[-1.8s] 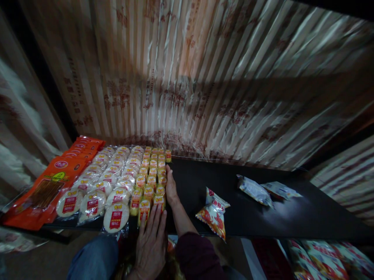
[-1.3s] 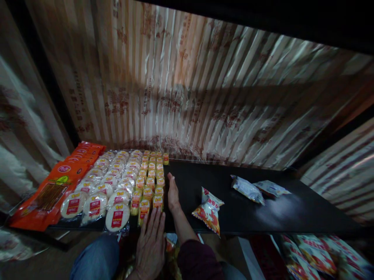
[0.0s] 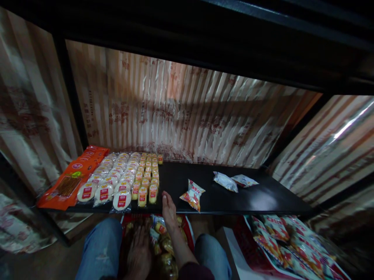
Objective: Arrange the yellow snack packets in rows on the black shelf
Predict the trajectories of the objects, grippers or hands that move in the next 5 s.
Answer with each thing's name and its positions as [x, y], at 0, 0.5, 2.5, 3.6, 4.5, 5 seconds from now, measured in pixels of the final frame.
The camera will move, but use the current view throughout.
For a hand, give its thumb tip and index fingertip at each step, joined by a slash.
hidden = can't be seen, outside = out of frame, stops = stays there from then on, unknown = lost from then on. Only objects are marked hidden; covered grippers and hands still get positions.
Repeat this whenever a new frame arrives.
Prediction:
yellow snack packet with red label: hidden hidden hidden hidden [158, 256] [169, 255]
left hand: [143, 247]/[149, 233] [146, 261]/[146, 262] [153, 243]/[150, 242] [157, 239]/[155, 239] [155, 262]/[155, 250] [166, 266]/[165, 251]
right hand: [165, 196]/[163, 193] [162, 246]/[157, 244] [163, 246]/[159, 247] [172, 232]/[166, 236] [183, 251]/[177, 254] [188, 251]/[183, 256]

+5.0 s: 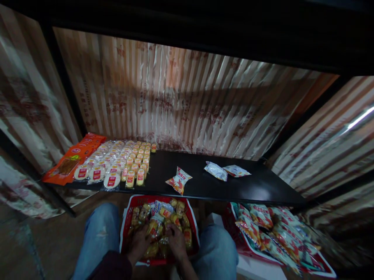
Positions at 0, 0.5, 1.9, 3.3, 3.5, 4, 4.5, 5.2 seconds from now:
yellow snack packet with red label: [153, 229] [152, 227] [153, 219] [153, 215] [152, 216] [151, 215] [152, 215] [154, 212]
left hand: [148, 236]/[150, 225] [150, 234]/[150, 223] [150, 219]/[149, 214] [150, 220]/[150, 213] [151, 220]/[151, 213] [150, 218]/[150, 213] [151, 217]/[151, 212] [153, 218]/[151, 210]
right hand: [168, 226]/[164, 230] [167, 226]/[163, 227] [159, 217]/[159, 215] [156, 221]/[157, 213] [156, 220]/[155, 213] [155, 221]/[153, 213] [156, 219]/[154, 214] [156, 219]/[157, 210]

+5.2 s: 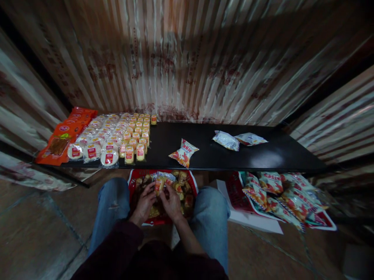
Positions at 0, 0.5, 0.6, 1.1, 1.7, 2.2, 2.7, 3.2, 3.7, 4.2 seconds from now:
yellow snack packet with red label: [159, 185] [162, 186] [162, 185] [161, 186] [157, 186] [156, 187] [157, 182] [160, 180] [158, 178] [157, 168]
left hand: [158, 191]/[156, 183] [158, 191]/[158, 184] [159, 191]/[159, 184] [160, 191]/[159, 185] [159, 189]/[159, 184] [155, 188]/[157, 185] [153, 186]/[155, 181] [155, 185]/[157, 180] [155, 185]/[154, 177] [152, 177]/[153, 172]
right hand: [162, 191]/[162, 182] [167, 190]/[166, 180] [167, 190]/[167, 181] [166, 191]/[167, 182] [165, 191]/[161, 185] [163, 191]/[159, 186] [160, 188]/[159, 183] [159, 188]/[161, 181] [161, 186]/[163, 177] [161, 174]/[162, 166]

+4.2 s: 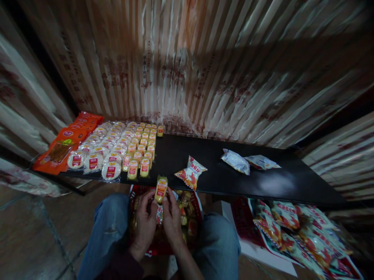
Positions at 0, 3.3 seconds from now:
yellow snack packet with red label: [161, 190] [162, 135]
left hand: [155, 200]/[156, 194] [170, 141]/[171, 138]
right hand: [165, 197]/[166, 187] [164, 142]/[162, 140]

